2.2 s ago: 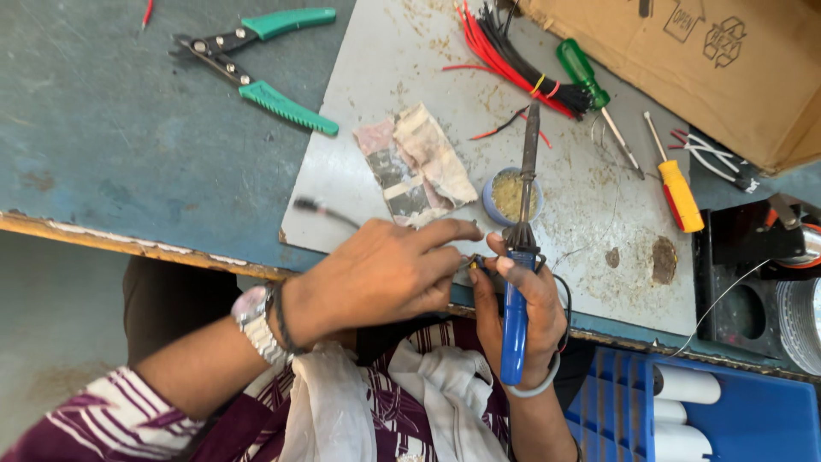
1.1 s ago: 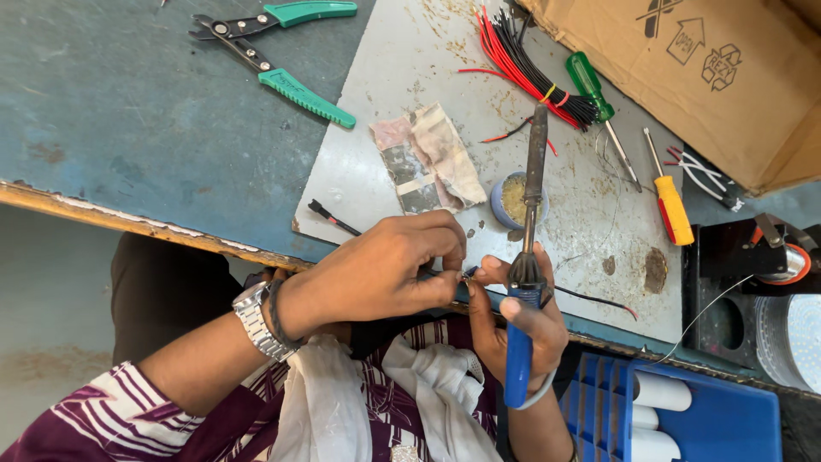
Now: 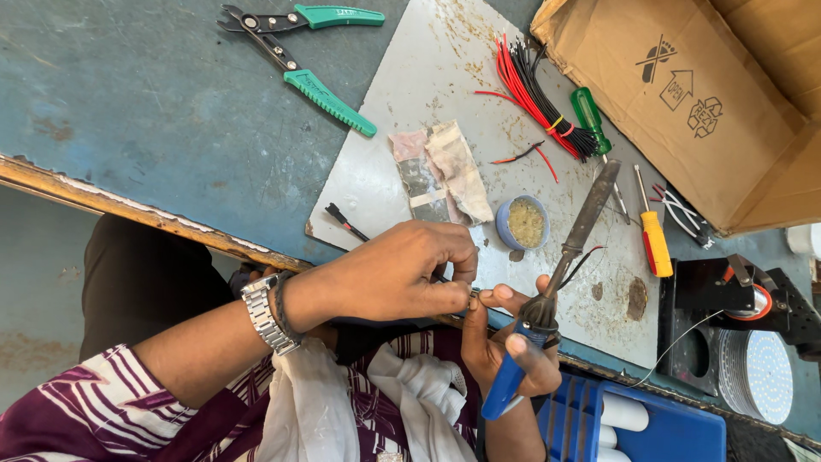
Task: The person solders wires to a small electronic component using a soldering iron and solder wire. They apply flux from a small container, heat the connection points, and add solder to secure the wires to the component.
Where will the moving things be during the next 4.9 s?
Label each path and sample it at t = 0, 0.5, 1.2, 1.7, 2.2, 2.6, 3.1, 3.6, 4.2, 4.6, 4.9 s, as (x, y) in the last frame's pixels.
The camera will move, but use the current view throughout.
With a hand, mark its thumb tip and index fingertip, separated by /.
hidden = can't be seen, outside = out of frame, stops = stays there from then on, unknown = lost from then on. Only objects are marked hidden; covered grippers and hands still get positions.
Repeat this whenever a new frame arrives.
blue soldering iron: (538, 321) (571, 315) (575, 286) (624, 243) (649, 251) (717, 298) (623, 303) (681, 368) (555, 294) (548, 291) (545, 290)
small circuit board with attached wires: (472, 295) (473, 295) (490, 283) (515, 282) (536, 281) (531, 288) (491, 278) (486, 277) (479, 288) stops
left hand: (464, 302)/(450, 283) (462, 291)/(454, 278) (472, 274)/(489, 274) (523, 273)/(547, 274) (525, 281)/(527, 258) (533, 317)/(564, 271) (458, 286)/(489, 273) (459, 284)/(470, 276) (467, 313)/(477, 289) (468, 316)/(473, 294) (470, 319)/(475, 295)
right hand: (477, 300)/(519, 335) (497, 309)/(550, 328) (509, 302)/(564, 301) (520, 281)/(615, 253) (563, 277)/(651, 253) (626, 320)/(725, 307) (527, 297)/(616, 300) (579, 332)/(652, 365) (499, 303)/(546, 304) (496, 300)/(537, 301) (493, 300)/(534, 300)

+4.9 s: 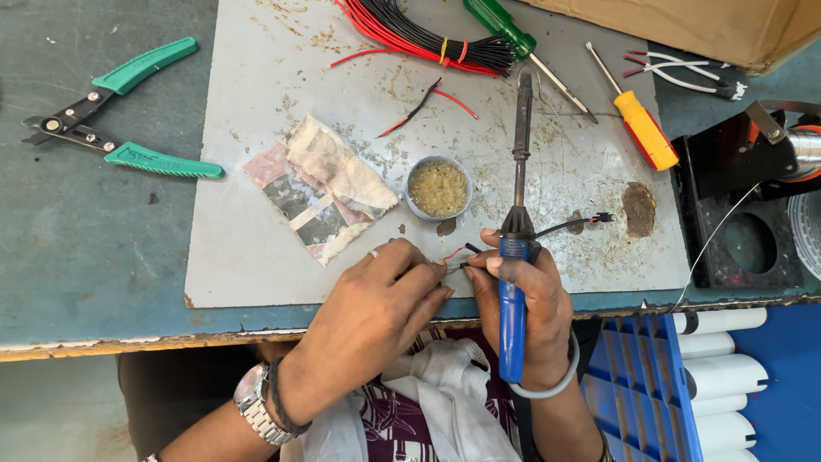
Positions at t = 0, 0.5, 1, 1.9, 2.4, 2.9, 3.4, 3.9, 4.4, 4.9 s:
blue soldering iron: (516, 239) (514, 237) (515, 235) (496, 210) (482, 217) (473, 228) (464, 233) (462, 233) (458, 232) (456, 230)
small circuit board with attached wires: (441, 267) (443, 266) (452, 260) (439, 253) (423, 253) (421, 256) (422, 260) (422, 260) (423, 258) (428, 257)
left hand: (443, 301)/(440, 273) (442, 299)/(434, 282) (442, 286)/(435, 274) (398, 281)/(406, 267) (392, 285)/(394, 272) (388, 297)/(394, 270) (389, 295)/(398, 277) (394, 294)/(398, 277) (393, 289)/(402, 271) (396, 289)/(413, 265)
right hand: (469, 268)/(499, 258) (469, 265)/(498, 254) (469, 264)/(500, 252) (457, 255)/(483, 235) (447, 259)/(472, 241) (442, 269)/(463, 250) (435, 274)/(452, 256) (433, 275)/(453, 256) (435, 275)/(453, 257) (440, 276)/(452, 256)

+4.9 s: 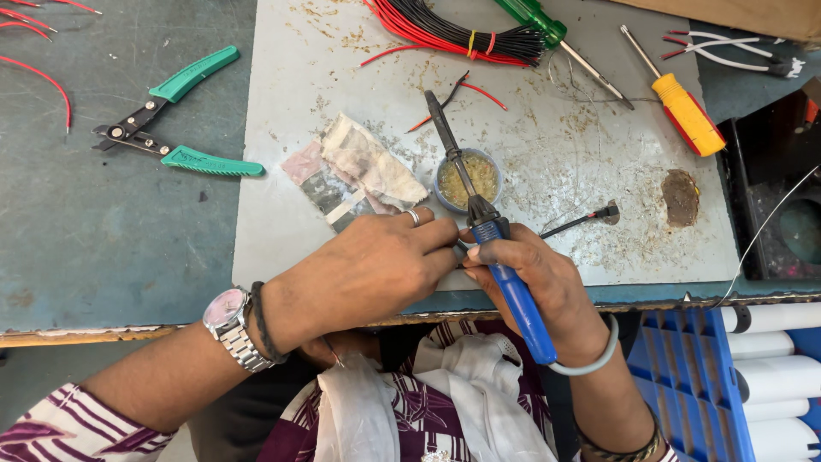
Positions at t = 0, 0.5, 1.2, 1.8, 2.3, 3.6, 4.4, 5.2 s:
blue soldering iron: (486, 223) (499, 213) (502, 213) (493, 215) (525, 220) (588, 222) (557, 213) (560, 183)
small circuit board with attached wires: (458, 250) (467, 256) (462, 256) (461, 256) (460, 261) (472, 253) (476, 259) (440, 245)
left hand: (426, 283)/(443, 259) (431, 296)/(440, 277) (427, 293)/(435, 279) (426, 294)/(443, 275) (429, 295)/(442, 272) (444, 283)/(462, 263) (452, 280)/(467, 262) (451, 259)/(464, 251)
right hand: (470, 270)/(482, 249) (474, 263)/(489, 239) (479, 266)/(492, 239) (478, 264)/(483, 242) (501, 268)/(523, 245) (548, 258)/(572, 236) (528, 248)/(543, 226) (532, 229)/(553, 201)

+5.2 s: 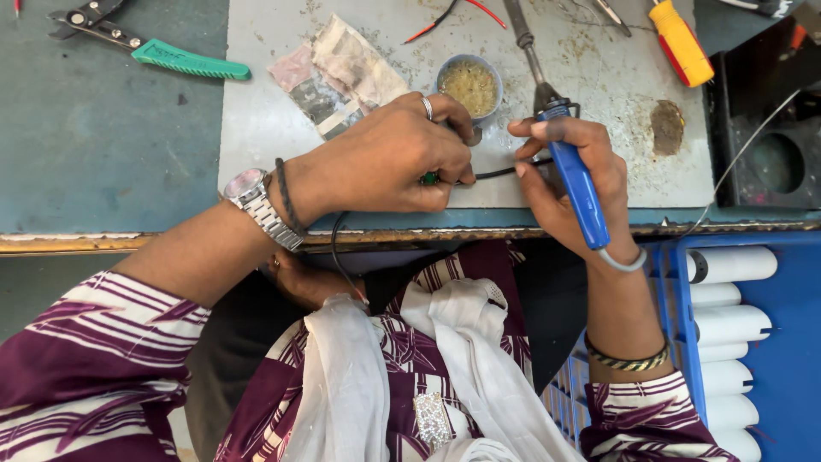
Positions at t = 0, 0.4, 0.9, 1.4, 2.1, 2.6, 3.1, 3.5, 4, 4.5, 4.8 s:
blue soldering iron: (554, 113) (534, 163) (541, 178) (523, 170) (551, 144) (586, 135) (694, 103) (704, 104) (669, 133) (627, 128) (564, 145)
small circuit board with attached wires: (431, 177) (432, 177) (436, 183) (424, 177) (422, 177) (427, 142) (494, 197) (476, 190) (445, 191) (425, 194) (406, 191)
left hand: (442, 191)/(454, 183) (445, 187)/(437, 181) (450, 200)/(442, 188) (439, 195)/(431, 182) (438, 190)/(440, 176) (456, 156)/(454, 156) (530, 199)/(516, 180) (521, 193)/(507, 178) (470, 204)/(470, 196) (448, 216)/(469, 195) (424, 209)/(430, 193)
right hand: (522, 164)/(547, 130) (505, 190)/(521, 179) (508, 202)/(528, 193) (496, 202)/(512, 186) (512, 185)/(537, 159) (529, 178)/(577, 152) (591, 157)/(693, 135) (580, 161)/(699, 140) (557, 188)/(660, 165) (552, 200)/(631, 151) (524, 198)/(551, 165)

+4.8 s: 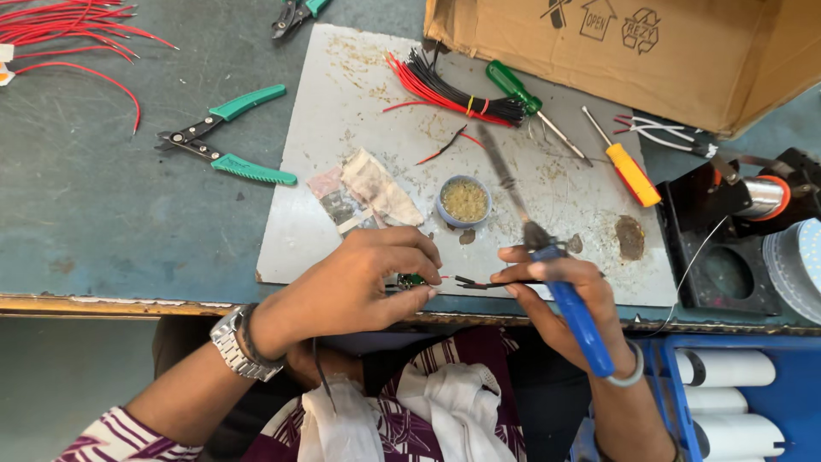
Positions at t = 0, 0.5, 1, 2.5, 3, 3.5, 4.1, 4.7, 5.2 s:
blue soldering iron: (544, 249) (499, 256) (487, 264) stops
small circuit board with attached wires: (410, 280) (405, 278) (422, 280) (405, 298) (405, 298) (408, 293) stops
right hand: (513, 291)/(533, 265) (493, 287)/(494, 270) (496, 303)/(478, 276) (489, 301)/(481, 283) (489, 301)/(481, 284) stops

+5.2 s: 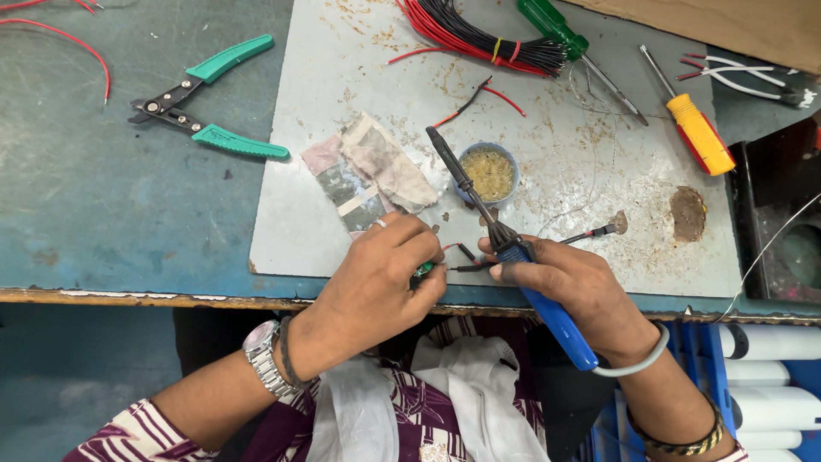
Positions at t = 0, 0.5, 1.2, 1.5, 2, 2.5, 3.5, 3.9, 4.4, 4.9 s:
blue soldering iron: (507, 245) (508, 247) (504, 254) (526, 263) (647, 385) (567, 322) (642, 265) (505, 243) (505, 241) (514, 245)
small circuit board with attached wires: (425, 268) (424, 264) (425, 266) (426, 266) (431, 266) (435, 266) (432, 267) (425, 269) (422, 275) (427, 285)
left hand: (440, 270)/(433, 261) (438, 268)/(431, 256) (437, 270)/(432, 257) (437, 270)/(433, 258) (442, 268)/(436, 256) (446, 268)/(439, 257) (443, 268)/(438, 257) (441, 272)/(433, 260) (428, 290)/(442, 261) (428, 298)/(439, 275)
right hand: (511, 288)/(498, 268) (513, 290)/(501, 270) (516, 299)/(501, 277) (527, 299)/(530, 287) (680, 420)/(645, 354) (582, 332)/(590, 317) (656, 310)/(669, 284) (483, 279)/(496, 260) (479, 274)/(491, 254) (482, 275)/(502, 257)

